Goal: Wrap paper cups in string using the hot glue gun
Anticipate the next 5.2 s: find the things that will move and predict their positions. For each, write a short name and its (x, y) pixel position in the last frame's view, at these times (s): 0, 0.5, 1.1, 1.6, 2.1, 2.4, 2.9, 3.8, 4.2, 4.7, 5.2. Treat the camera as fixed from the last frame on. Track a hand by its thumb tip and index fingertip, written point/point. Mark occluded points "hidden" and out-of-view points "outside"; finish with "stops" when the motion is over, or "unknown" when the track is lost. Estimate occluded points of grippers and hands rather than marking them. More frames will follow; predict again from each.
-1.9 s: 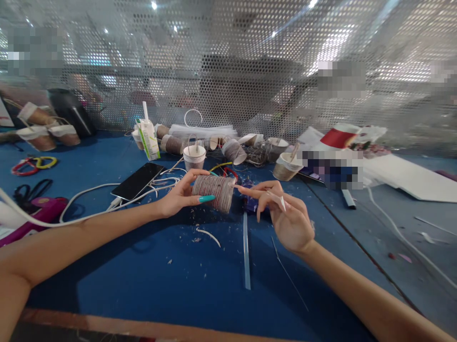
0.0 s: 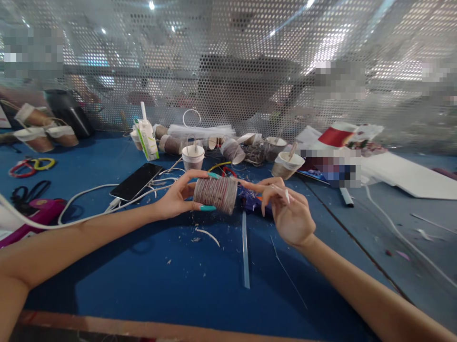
string-wrapped paper cup: (216, 194) (215, 193) (216, 195) (216, 195) (213, 188) (212, 187) (217, 194) (210, 184) (209, 182) (210, 185) (207, 179)
left hand: (206, 209)/(207, 178) (206, 208)/(207, 178) (206, 211)/(208, 179) (204, 211)/(206, 180) (205, 207)/(205, 173) (205, 202)/(203, 173) (208, 210)/(211, 182) (206, 200)/(206, 169) (204, 197)/(203, 169) (209, 200)/(207, 171) (207, 192)/(201, 169)
right hand: (284, 189)/(265, 211) (286, 194)/(268, 218) (291, 186)/(272, 205) (283, 187)/(265, 208) (272, 178)/(269, 182) (268, 179)/(265, 185) (234, 214)/(251, 196) (241, 203)/(260, 192) (245, 192)/(255, 187) (273, 173)/(275, 197) (267, 214)/(261, 202)

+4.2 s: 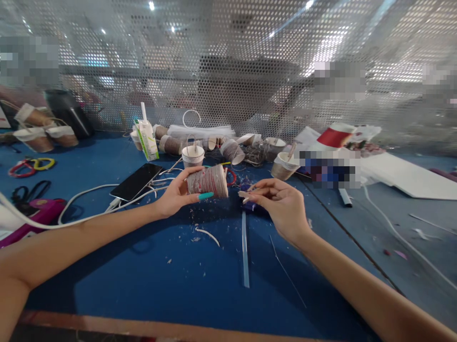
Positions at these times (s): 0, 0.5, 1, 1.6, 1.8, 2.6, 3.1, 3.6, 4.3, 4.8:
blue hot glue gun: (251, 202) (251, 202) (252, 203) (273, 187) (265, 191) (265, 192) (265, 192) (265, 193) (266, 192) (270, 189)
right hand: (245, 192)/(254, 187) (272, 173)/(275, 197) (266, 214)/(260, 202) (252, 195)/(255, 195) (245, 199)/(252, 200) (248, 201)/(257, 203) (249, 201)/(261, 205) (253, 202)/(263, 205) (253, 201)/(264, 204) (253, 196)/(264, 201)

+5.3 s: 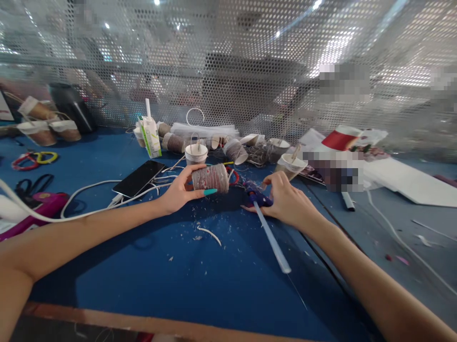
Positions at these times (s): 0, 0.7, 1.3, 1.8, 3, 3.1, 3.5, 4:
string-wrapped paper cup: (211, 180) (213, 184) (215, 190) (215, 192) (215, 193) (215, 193) (214, 191) (216, 195)
blue hot glue gun: (256, 195) (248, 203) stops
left hand: (209, 192)/(205, 168) (206, 194)/(209, 172) (204, 200)/(211, 175) (205, 201)/(213, 176) (207, 206)/(214, 178) (207, 205)/(213, 178) (207, 204)/(212, 177) (208, 210)/(214, 181)
right hand: (246, 203)/(262, 187) (277, 205)/(254, 203) (278, 201)/(259, 211) (271, 196)/(253, 212) (278, 200)/(257, 208) (277, 205)/(256, 224) (271, 198)/(253, 212) (274, 196)/(258, 208)

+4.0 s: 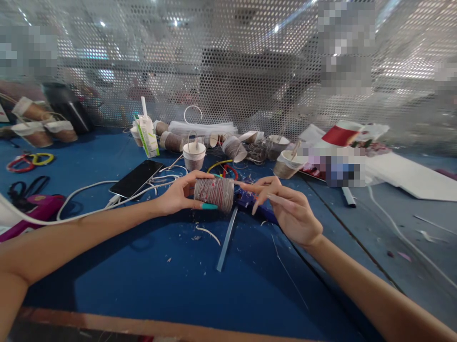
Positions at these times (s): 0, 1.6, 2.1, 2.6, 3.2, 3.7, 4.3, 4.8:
string-wrapped paper cup: (214, 194) (216, 195) (216, 191) (213, 182) (218, 189) (219, 192) (214, 194) (210, 184)
left hand: (207, 209)/(212, 179) (210, 209)/(215, 182) (211, 205)/(214, 178) (208, 196)/(209, 170) (207, 200)/(210, 173) (204, 213)/(212, 171) (208, 213)/(211, 173) (203, 187)/(201, 169)
right hand: (274, 194)/(257, 207) (283, 160)/(285, 164) (279, 171)/(298, 166) (296, 166)/(313, 159) (215, 204)/(223, 171) (216, 208)/(227, 175) (211, 213)/(229, 169) (205, 221)/(222, 171)

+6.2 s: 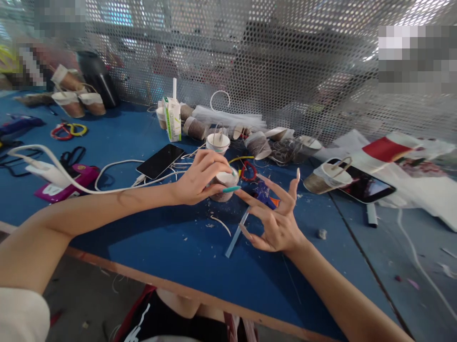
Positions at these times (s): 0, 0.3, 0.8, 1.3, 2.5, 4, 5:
string-wrapped paper cup: (224, 185) (226, 182) (226, 183) (225, 183) (222, 185) (222, 181) (209, 161)
string-wrapped cup with white rim and handle: (218, 144) (218, 144) (218, 144) (218, 144) (217, 146) (240, 139) (228, 127)
left hand: (226, 191)/(231, 176) (228, 191)/(225, 196) (228, 199)/(217, 206) (228, 206)/(218, 212) (219, 157)/(215, 124) (247, 161)/(261, 108) (223, 117)/(223, 109)
right hand: (241, 228)/(247, 220) (242, 236)/(245, 227) (248, 241)/(243, 230) (249, 249)/(245, 234) (256, 202)/(261, 217) (212, 195)/(225, 164) (235, 136)/(224, 123)

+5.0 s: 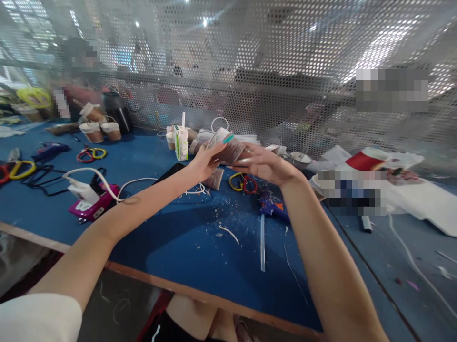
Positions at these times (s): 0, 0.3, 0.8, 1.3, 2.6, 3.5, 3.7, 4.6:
string-wrapped cup with white rim and handle: (228, 149) (231, 153) (234, 159) (228, 152) (237, 193) stops
left hand: (224, 142)/(223, 135) (244, 170)/(221, 132) (237, 167)/(235, 143) (229, 157)/(229, 134) (221, 218)/(228, 209) (228, 216)/(228, 220) (229, 216)/(231, 219) (221, 226)/(234, 224)
right hand: (235, 158)/(225, 146) (238, 133)/(222, 149) (244, 141)/(236, 144) (229, 168)/(241, 166) (234, 212)/(233, 176) (236, 211)/(232, 174) (235, 204)/(231, 174) (234, 204)/(231, 176)

